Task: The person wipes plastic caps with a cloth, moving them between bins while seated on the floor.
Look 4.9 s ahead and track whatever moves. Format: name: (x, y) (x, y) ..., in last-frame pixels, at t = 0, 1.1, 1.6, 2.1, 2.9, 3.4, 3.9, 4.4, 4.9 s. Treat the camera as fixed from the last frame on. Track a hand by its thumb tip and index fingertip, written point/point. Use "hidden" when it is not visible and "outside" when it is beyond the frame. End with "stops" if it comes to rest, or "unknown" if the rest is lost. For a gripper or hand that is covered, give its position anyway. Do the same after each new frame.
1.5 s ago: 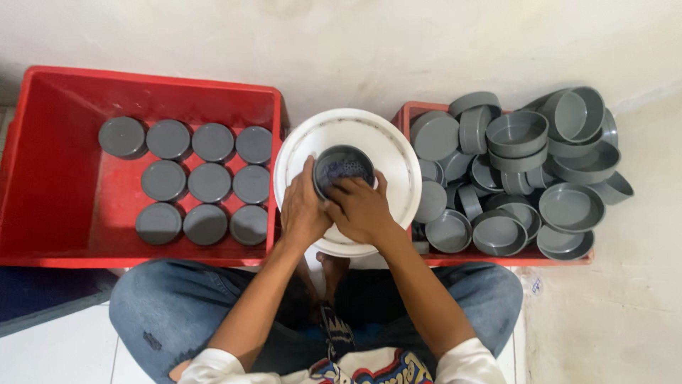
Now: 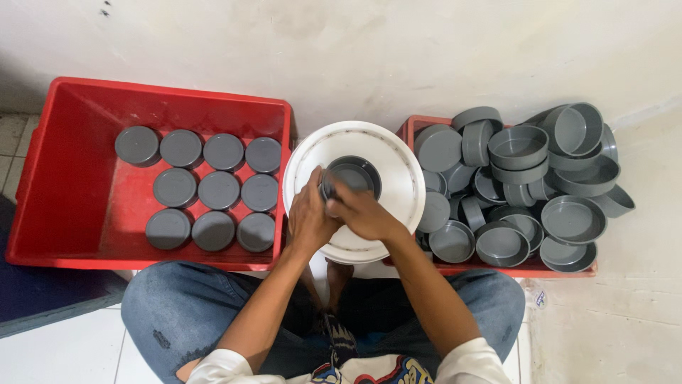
gray plastic cap: (352, 182) (350, 186) (353, 185) (354, 185) (355, 185) (356, 185) (359, 184) (360, 185) (365, 197)
dark blue patterned cloth: (329, 188) (359, 186) (338, 197) (365, 170) (338, 195) (394, 189) (378, 187) (376, 185) (379, 181)
left hand: (343, 216)/(316, 170) (353, 218)/(321, 167) (350, 217)/(321, 167) (356, 220)/(324, 166) (353, 217)/(325, 167) (355, 220)/(352, 191) (348, 201)/(353, 208) (353, 209)/(357, 216) (349, 209)/(354, 218)
right hand: (323, 198)/(322, 176) (341, 195)/(355, 177) (346, 213)/(332, 201) (358, 190)/(356, 186) (342, 209)/(331, 189) (403, 196)/(401, 181) (366, 217)/(359, 195) (373, 228)/(355, 204) (378, 199)/(384, 168)

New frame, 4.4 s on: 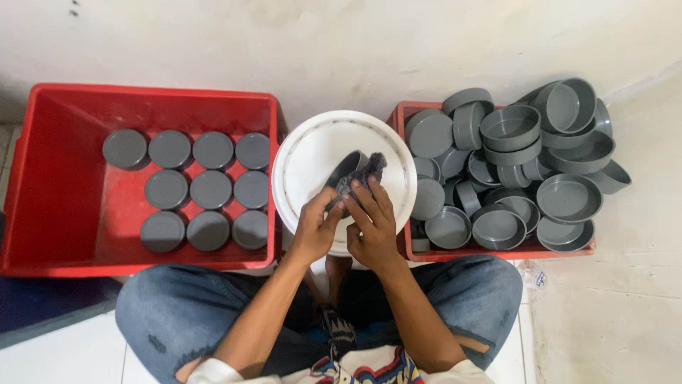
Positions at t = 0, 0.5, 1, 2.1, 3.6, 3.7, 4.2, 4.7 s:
gray plastic cap: (346, 177) (353, 189) (346, 168) (347, 178) (345, 183) stops
dark blue patterned cloth: (362, 176) (367, 172) (347, 214) (397, 179) (341, 172) (344, 181) (347, 161) (368, 172)
left hand: (340, 202)/(345, 209) (337, 202)/(342, 211) (340, 195)/(349, 195) (324, 192)/(336, 189) (329, 210)/(306, 157) (328, 212)/(305, 157) (333, 205)/(307, 158) (346, 216)/(305, 156)
right hand: (362, 220)/(341, 197) (367, 191)/(371, 158) (343, 222)/(365, 183) (399, 197)/(413, 169) (315, 211)/(317, 175) (324, 224)/(326, 191) (318, 198)/(323, 166) (345, 200)/(356, 174)

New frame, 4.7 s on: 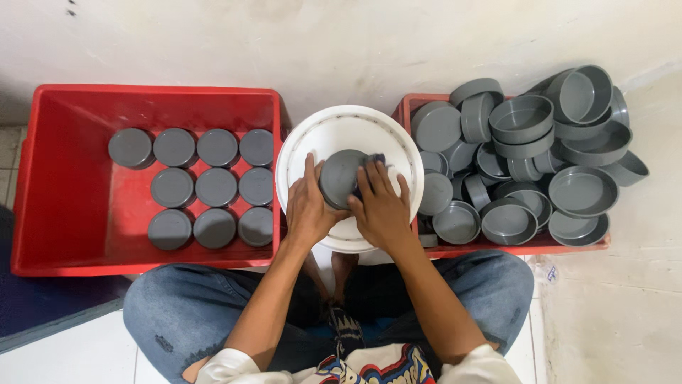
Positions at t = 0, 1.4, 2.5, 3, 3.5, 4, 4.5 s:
dark blue patterned cloth: (372, 167) (372, 193) (350, 145) (380, 178) (353, 183) (394, 172) (391, 181)
left hand: (351, 213)/(308, 153) (351, 211)/(310, 153) (347, 210)/(312, 158) (351, 208)/(302, 154) (340, 205)/(305, 156) (347, 212)/(326, 163) (322, 210)/(324, 171)
right hand: (349, 197)/(360, 170) (357, 207)/(376, 175) (318, 173)/(326, 144) (346, 215)/(357, 181) (335, 232)/(332, 198) (380, 192)/(381, 169) (356, 222)/(359, 198)

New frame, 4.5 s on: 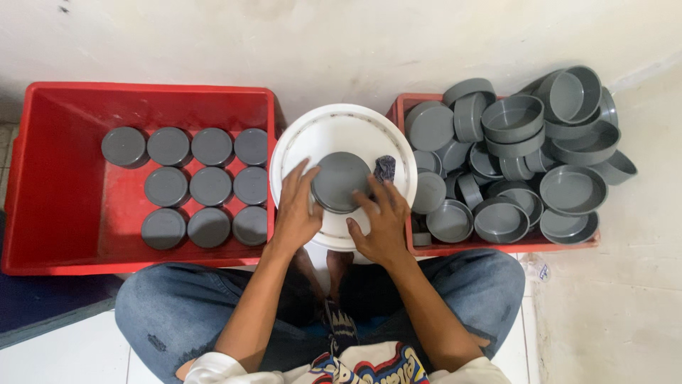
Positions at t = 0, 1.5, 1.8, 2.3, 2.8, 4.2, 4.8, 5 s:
gray plastic cap: (341, 182) (90, 170) (82, 178) (105, 180) (116, 182) (115, 191) stops
left hand: (317, 207)/(318, 168) (99, 214)/(41, 169) (86, 212)/(42, 182) (109, 203)/(82, 182) (121, 201)/(104, 182) (161, 187)/(123, 135) (297, 144)/(296, 85) (361, 144)/(370, 87)
right hand: (350, 218)/(353, 195) (117, 198)/(109, 156) (112, 200)/(101, 167) (129, 192)/(119, 172) (137, 192)/(128, 175) (152, 167)/(133, 131) (300, 139)/(299, 91) (367, 141)/(372, 95)

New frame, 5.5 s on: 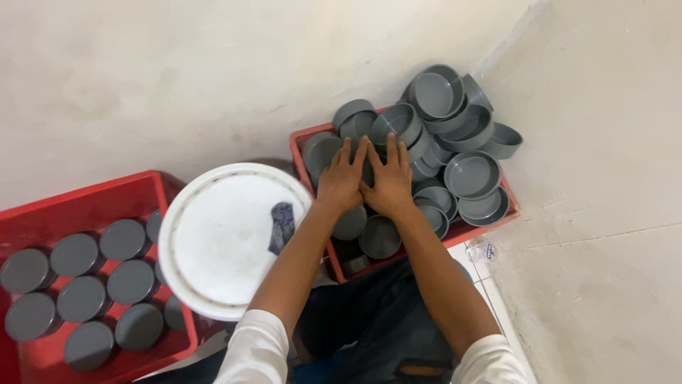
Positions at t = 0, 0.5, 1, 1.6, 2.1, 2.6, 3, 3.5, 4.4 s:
dark blue patterned cloth: (281, 227) (281, 227) (281, 227) (281, 227) (281, 227) (284, 236) (292, 215) (279, 194) (263, 246)
gray plastic cap: (395, 125) (394, 131) (384, 154) (374, 188) (351, 185) (231, 232) (248, 241) (249, 242) (255, 240)
left hand: (355, 191)/(365, 137) (390, 171)/(403, 130) (388, 186)/(401, 167) (382, 227)/(391, 206) (360, 223)/(326, 168) (242, 274)/(182, 228) (251, 281)/(201, 232) (249, 284)/(199, 229) (248, 285)/(193, 228)
right hand: (360, 180)/(369, 143) (397, 157)/(424, 122) (404, 166)/(417, 131) (392, 207)/(397, 174) (371, 202)/(375, 173) (279, 246)/(275, 228) (285, 224)/(278, 218) (293, 190)/(282, 181) (266, 266)/(262, 262)

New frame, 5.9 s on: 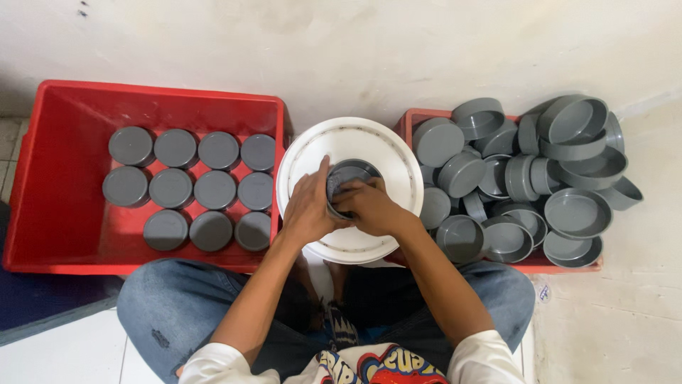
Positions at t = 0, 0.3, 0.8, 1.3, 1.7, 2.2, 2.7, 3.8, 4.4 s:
dark blue patterned cloth: (346, 191) (345, 182) (347, 207) (354, 176) (336, 182) (342, 205) (344, 179) (336, 200) (335, 208)
left hand: (353, 225)/(327, 156) (352, 223)/(325, 156) (352, 224)/(326, 157) (352, 222)/(327, 156) (349, 220)/(322, 155) (342, 218)/(322, 155) (351, 226)/(324, 156) stops
right hand: (355, 220)/(339, 219) (360, 201)/(335, 186) (359, 217)/(357, 215) (361, 200)/(361, 192) (326, 194)/(324, 167) (347, 216)/(350, 216) (349, 178)/(350, 175) (344, 210)/(339, 210) (338, 218)/(328, 205)

